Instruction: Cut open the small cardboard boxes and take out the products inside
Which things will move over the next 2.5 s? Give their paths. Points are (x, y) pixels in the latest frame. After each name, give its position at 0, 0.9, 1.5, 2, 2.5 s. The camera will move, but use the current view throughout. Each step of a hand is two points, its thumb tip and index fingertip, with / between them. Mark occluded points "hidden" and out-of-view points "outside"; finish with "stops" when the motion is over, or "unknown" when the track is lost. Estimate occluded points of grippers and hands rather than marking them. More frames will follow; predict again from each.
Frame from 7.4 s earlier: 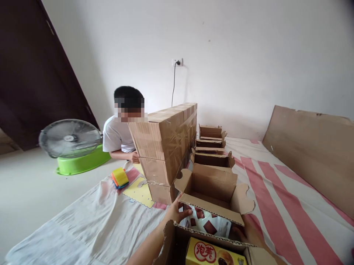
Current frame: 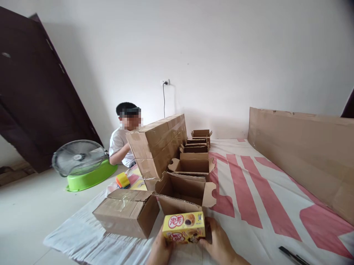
yellow snack box: (184, 227) (185, 211) (186, 203) (187, 193) (187, 192)
open small cardboard box: (183, 194) (183, 194) (187, 175) (186, 171) (183, 171)
right hand: (206, 243)/(202, 221) (209, 243)/(202, 231) stops

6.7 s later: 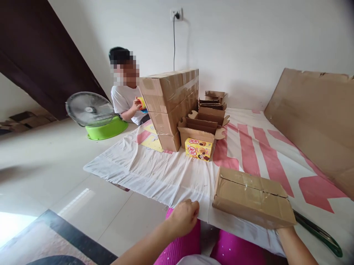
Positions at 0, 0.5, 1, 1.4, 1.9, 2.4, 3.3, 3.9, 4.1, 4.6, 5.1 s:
taped small cardboard box with teal packet: (252, 199) (251, 198) (240, 192) (243, 191) (243, 192) (243, 192) (234, 198) (243, 191) stops
green utility knife: (318, 233) (318, 233) (318, 233) (316, 229) (310, 214) (285, 178) (258, 179) (344, 208) outside (309, 215) (306, 215)
left hand: (193, 217)/(196, 215) (193, 206)/(194, 203) (218, 195)/(215, 176) (217, 195)/(219, 184) (218, 198)/(219, 185) (218, 198)/(218, 185) (218, 199)/(219, 185) (217, 197)/(219, 185) (217, 196)/(218, 185) (217, 197)/(212, 177) (217, 195)/(212, 176)
right hand: (275, 195)/(270, 204) (275, 194)/(264, 203) (269, 190)/(262, 187) (281, 207)/(277, 203) (287, 195)/(282, 191) (259, 174)/(258, 168) (222, 180)/(220, 180) (277, 192)/(268, 195) (279, 193)/(275, 197) (268, 193)/(269, 198) (281, 194)/(277, 191)

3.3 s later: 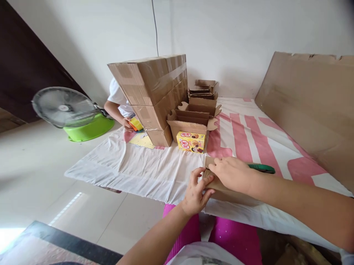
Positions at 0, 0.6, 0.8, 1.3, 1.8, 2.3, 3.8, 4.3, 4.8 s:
taped small cardboard box with teal packet: (230, 188) (238, 181) (238, 181) (239, 181) (236, 181) (242, 189) (249, 188) (243, 189) (242, 190)
green utility knife: (253, 168) (333, 188) (343, 197) (298, 195) (296, 198) stops
left hand: (214, 191)/(214, 177) (213, 189)/(214, 177) (213, 188)/(213, 177) (213, 189)/(207, 169) (213, 187)/(207, 168) (199, 184)/(208, 188) (227, 182)/(232, 160) (227, 188)/(225, 169) (227, 188)/(226, 173)
right hand: (217, 172)/(215, 172) (270, 178)/(262, 181) (272, 179)/(269, 183) (261, 179)/(262, 184) (274, 179)/(269, 177) (294, 205)/(285, 216) (267, 178)/(263, 165) (261, 176)/(258, 175) (238, 172)/(237, 174)

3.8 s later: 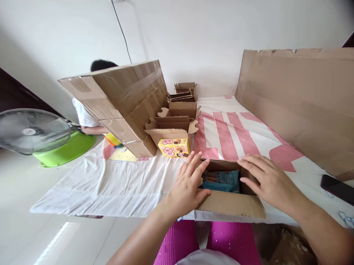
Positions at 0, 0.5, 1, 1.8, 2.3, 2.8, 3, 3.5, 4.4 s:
left hand: (207, 186)/(208, 162) (209, 192)/(206, 171) (209, 192)/(208, 176) (209, 192)/(207, 178) (209, 191)/(206, 178) (210, 191)/(206, 178) (208, 190)/(204, 177) (210, 192)/(206, 172) (210, 192)/(205, 174)
right hand: (244, 174)/(239, 162) (240, 172)/(238, 172) (219, 172)/(219, 175) (216, 171)/(215, 175) (216, 170)/(213, 173) (206, 172)/(205, 172) (215, 168)/(214, 168) (214, 175)/(216, 175) (221, 170)/(215, 168)

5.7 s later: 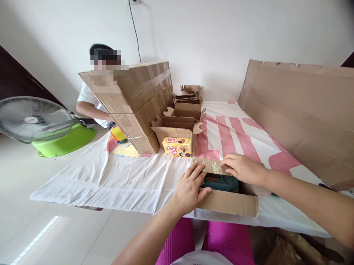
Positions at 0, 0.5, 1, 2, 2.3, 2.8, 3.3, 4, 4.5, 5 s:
taped small cardboard box with teal packet: (226, 189) (226, 185) (228, 185) (228, 187) (228, 187) (230, 192) (231, 195) (232, 198) (231, 192) (229, 189)
green utility knife: (273, 191) (273, 191) (262, 179) (240, 154) (238, 155) (242, 159) (247, 163) (236, 171) (346, 180) (320, 219)
right hand: (228, 169)/(222, 169) (264, 151)/(258, 149) (260, 184)/(251, 179) (222, 161)/(227, 161) (222, 163)/(225, 159) (225, 166)/(232, 166) (230, 173)/(236, 171) (224, 175)/(224, 174) (314, 155)/(319, 158) (306, 216)/(312, 221)

